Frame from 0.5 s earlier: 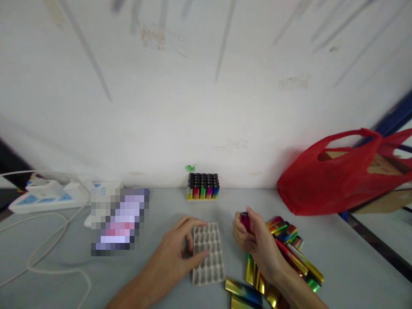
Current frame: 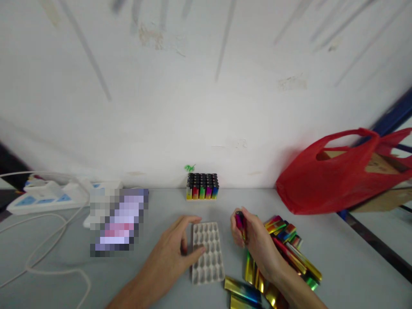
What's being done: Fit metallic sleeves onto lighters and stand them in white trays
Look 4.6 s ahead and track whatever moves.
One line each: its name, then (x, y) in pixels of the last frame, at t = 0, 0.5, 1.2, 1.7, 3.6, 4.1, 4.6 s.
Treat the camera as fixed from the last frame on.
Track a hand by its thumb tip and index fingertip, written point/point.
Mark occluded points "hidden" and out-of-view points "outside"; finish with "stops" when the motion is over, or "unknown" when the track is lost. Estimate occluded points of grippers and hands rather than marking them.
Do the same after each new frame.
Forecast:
red and gold lighter: (241, 226) (246, 225) (226, 223) (200, 224) hidden (194, 222) (194, 222)
left hand: (202, 247)/(201, 224) (201, 247)/(202, 226) (200, 247)/(201, 223) (202, 245)/(201, 224) (171, 266)/(163, 233) unknown
right hand: (240, 206)/(236, 233) (242, 211)/(251, 237) (226, 213)/(217, 217) (198, 225)/(196, 222) unknown

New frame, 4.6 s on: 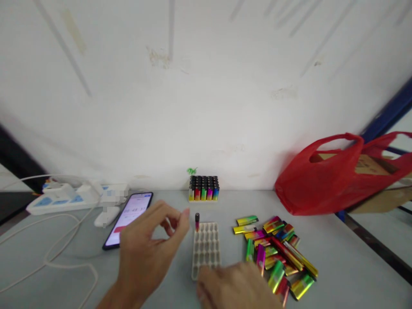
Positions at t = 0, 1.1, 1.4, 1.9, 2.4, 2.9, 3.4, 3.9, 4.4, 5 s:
green and gold lighter: (247, 220) (247, 207) (234, 220) (217, 218) (228, 222) (227, 222) (224, 223) (213, 229) (205, 225) (201, 225)
left hand: (190, 215)/(182, 232) (200, 231)/(202, 230) (198, 232)/(201, 224) (196, 234)/(200, 223) (197, 234)/(201, 222) (198, 233)/(200, 218) (197, 232)/(200, 219) (197, 233)/(202, 221) (199, 234)/(203, 224) (200, 234)/(202, 216)
right hand: (207, 266)/(208, 276) (246, 210)/(247, 212) (232, 215)/(232, 220) (220, 201)/(219, 225) (227, 212)/(233, 235) (227, 209)/(232, 235) (223, 214)/(227, 237) (213, 217)/(210, 222) (205, 226)/(199, 220) (232, 229)/(233, 226)

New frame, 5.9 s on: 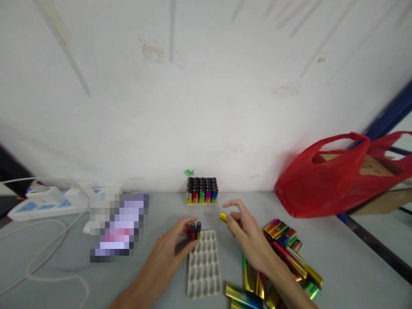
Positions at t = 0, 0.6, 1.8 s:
right hand: (225, 215)/(222, 212) (228, 210)/(224, 227) (229, 213)/(233, 240)

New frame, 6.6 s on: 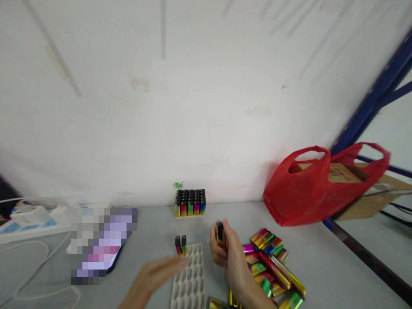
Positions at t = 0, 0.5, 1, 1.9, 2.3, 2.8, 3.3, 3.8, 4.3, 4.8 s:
silver and gold lighter: (221, 234) (220, 236) (218, 239) (222, 235) (219, 234) (199, 243) (194, 247) (190, 248) stops
left hand: (177, 260)/(176, 238) (192, 255)/(187, 227) (187, 253)/(183, 231) (187, 257)/(185, 235) (187, 257)/(185, 235) (188, 256)/(187, 236) (190, 255)/(187, 236) (189, 257)/(187, 236) (188, 257)/(186, 235) (190, 260)/(187, 231)
right hand: (224, 219)/(213, 241) (222, 220)/(212, 241) (222, 218)/(210, 239) (219, 225)/(226, 251) (219, 221)/(218, 245) (201, 237)/(197, 236) (194, 251)/(189, 248) (209, 244)/(203, 234) unknown

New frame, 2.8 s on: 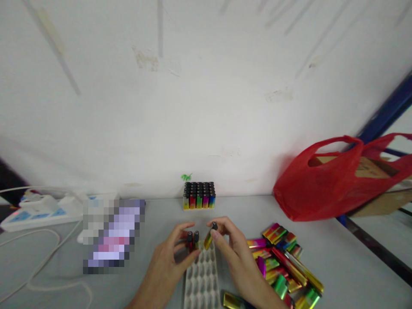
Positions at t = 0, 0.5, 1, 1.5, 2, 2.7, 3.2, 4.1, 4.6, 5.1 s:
silver and gold lighter: (210, 236) (205, 239) (201, 241) stops
magenta and gold lighter: (256, 243) (256, 243) (256, 243) (256, 243) (256, 243) (242, 221) (218, 226) (223, 231) (230, 233) (230, 232)
right hand: (213, 230)/(208, 229) (205, 243)/(200, 240) (222, 237)/(216, 227) unknown

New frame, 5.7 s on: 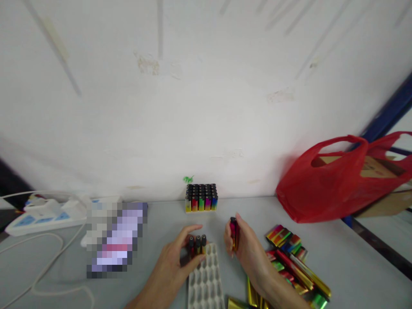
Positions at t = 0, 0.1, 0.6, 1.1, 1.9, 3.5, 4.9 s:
magenta and gold lighter: (234, 233) (234, 233) (233, 240) (232, 235) (237, 239) (234, 240) (212, 243)
right hand: (235, 212)/(229, 237) (235, 213)/(228, 235) (221, 223)/(225, 241) (230, 216)/(228, 246) (230, 226)/(239, 252) (228, 223)/(235, 254) (210, 242)/(204, 240)

